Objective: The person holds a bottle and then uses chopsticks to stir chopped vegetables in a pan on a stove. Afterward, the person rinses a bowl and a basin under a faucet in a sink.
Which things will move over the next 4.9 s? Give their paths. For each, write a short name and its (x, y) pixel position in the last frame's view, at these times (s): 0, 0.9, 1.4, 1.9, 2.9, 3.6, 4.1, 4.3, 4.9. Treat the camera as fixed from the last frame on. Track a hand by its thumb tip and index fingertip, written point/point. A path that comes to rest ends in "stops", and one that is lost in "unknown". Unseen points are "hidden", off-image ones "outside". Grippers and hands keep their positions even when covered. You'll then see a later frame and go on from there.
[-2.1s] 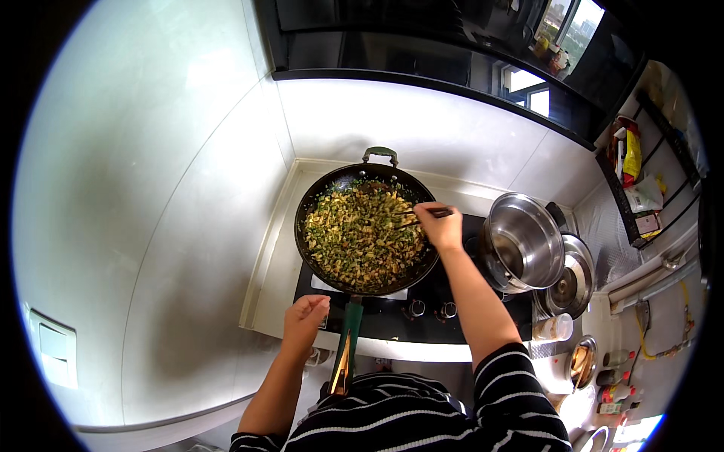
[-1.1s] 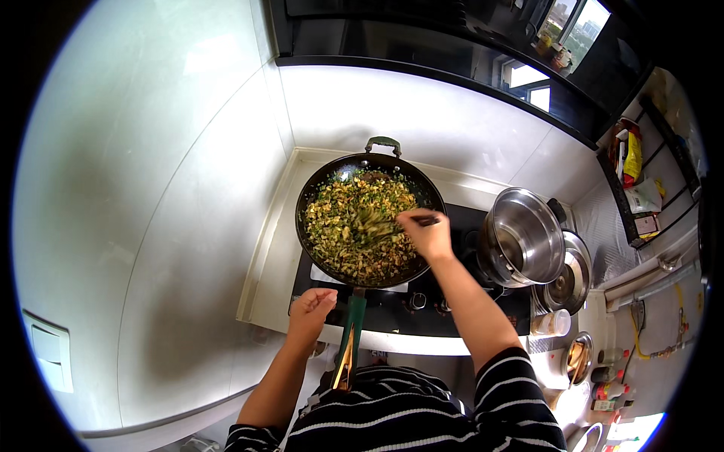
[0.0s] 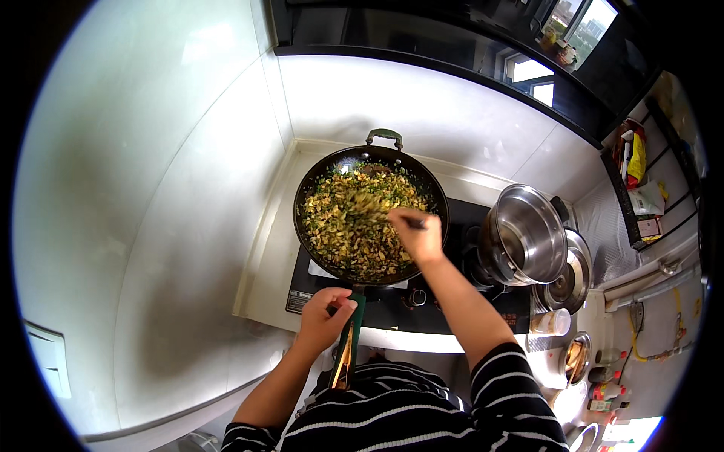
dark chopsticks: (390, 217) (357, 240) (388, 260) (379, 247) (379, 189) (423, 186) (372, 211) (410, 229) (412, 243)
left hand: (353, 305)/(348, 295) (363, 304)/(360, 296) (366, 306)/(361, 299) stops
right hand: (392, 218)/(393, 216) (346, 239)/(346, 234) (389, 253)/(386, 250) (386, 244)/(382, 239) (377, 185)/(377, 183) (419, 177)/(419, 180) (365, 205)/(364, 205) (389, 233)/(386, 231) (411, 243)/(409, 239)

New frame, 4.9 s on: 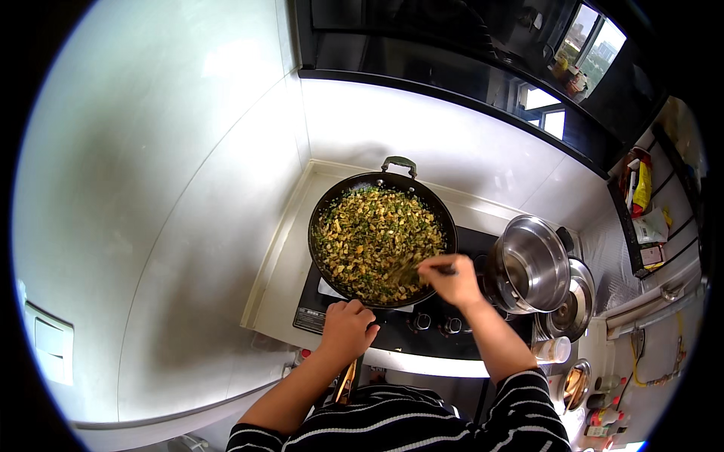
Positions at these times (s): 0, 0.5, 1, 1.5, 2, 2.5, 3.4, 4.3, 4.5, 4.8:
dark chopsticks: (423, 269) (407, 267) (444, 216) (440, 237) (427, 238) (454, 233) (443, 245) (451, 208) (464, 230) (434, 272)
right hand: (422, 269)/(421, 265) (409, 267)/(405, 264) (441, 205)/(441, 208) (441, 228)/(441, 233) (427, 231)/(428, 233) (452, 224)/(452, 228) (440, 236)/(445, 247) (442, 206)/(443, 204) (460, 224)/(460, 222) (425, 263)/(425, 261)

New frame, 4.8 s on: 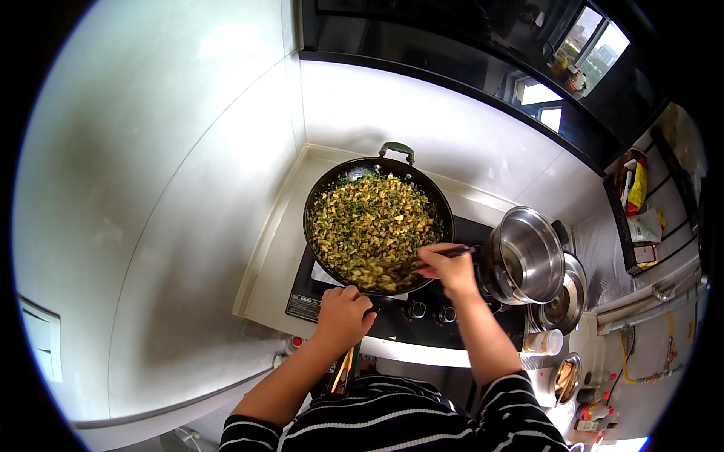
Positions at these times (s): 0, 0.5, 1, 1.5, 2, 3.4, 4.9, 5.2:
dark chopsticks: (430, 260) (398, 264) (448, 203) (386, 231) (454, 206) (415, 242) (378, 221) (452, 201)
right hand: (422, 250)/(421, 249) (388, 266)/(386, 260) (448, 195)/(448, 195) (373, 230)/(372, 228) (453, 200)/(454, 199) (406, 234)/(405, 235) (379, 214)/(378, 215) (450, 192)/(448, 196)

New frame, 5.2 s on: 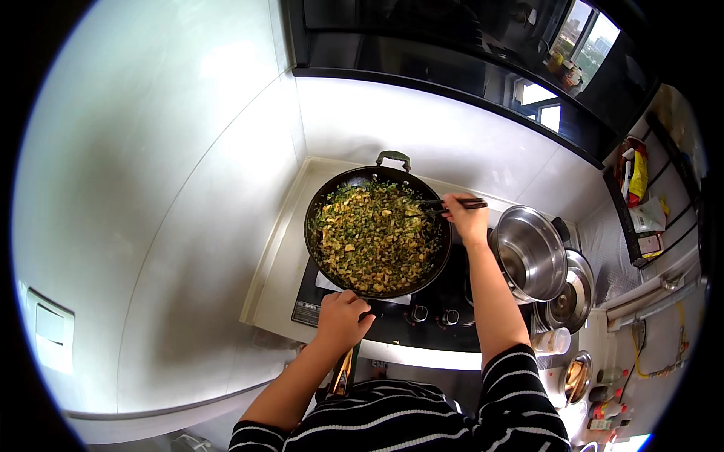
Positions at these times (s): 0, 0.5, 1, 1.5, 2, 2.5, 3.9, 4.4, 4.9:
dark chopsticks: (449, 205) (389, 223) (430, 226) (397, 225) (395, 259) (449, 231) (448, 243) (447, 251) (431, 263)
left hand: (371, 318)/(366, 311) (371, 318)/(366, 310) (372, 317)/(367, 309) (372, 317)/(367, 309) (372, 318)/(366, 310) (368, 311)/(363, 301) (355, 295)/(352, 294) (352, 287)/(348, 286) (370, 315)/(360, 298)
right hand: (446, 196)/(445, 200) (385, 218)/(384, 220) (431, 217)/(430, 220) (396, 216)/(396, 218) (388, 262)/(389, 259) (449, 225)/(449, 226) (442, 237)/(443, 236) (439, 244)/(441, 243) (427, 257)/(426, 259)

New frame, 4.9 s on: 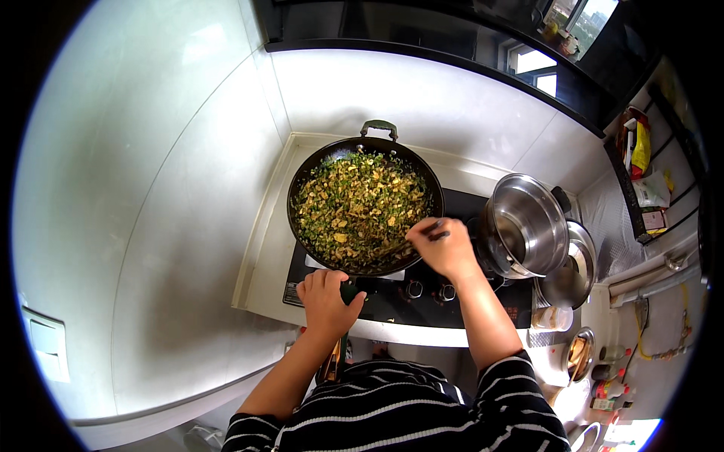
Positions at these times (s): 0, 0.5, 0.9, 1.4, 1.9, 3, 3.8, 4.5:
dark chopsticks: (420, 237) (443, 231) (451, 210) (389, 235) (450, 192) (420, 185) (367, 193) (423, 181)
right hand: (414, 231)/(414, 233) (427, 228)/(426, 231) (445, 203)/(445, 204) (371, 231)/(373, 230) (442, 184)/(443, 186) (417, 174)/(418, 182) (366, 192)/(366, 190) (411, 174)/(414, 177)

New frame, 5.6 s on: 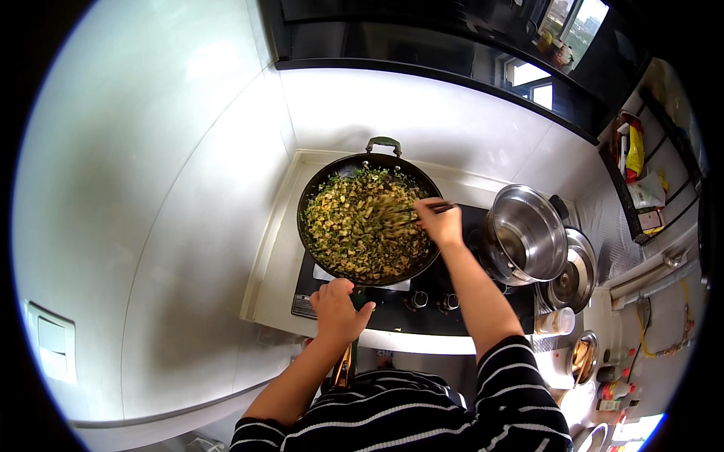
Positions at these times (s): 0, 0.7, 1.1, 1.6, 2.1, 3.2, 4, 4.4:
dark chopsticks: (421, 211) (394, 221) (408, 216) (450, 173) (454, 207) (427, 208) (366, 225) (439, 193)
right hand: (414, 205)/(414, 207) (385, 219)/(385, 219) (400, 209)/(401, 212) (442, 162)/(449, 168) (449, 198)/(454, 204) (423, 204)/(424, 203) (351, 220)/(352, 220) (433, 184)/(433, 187)

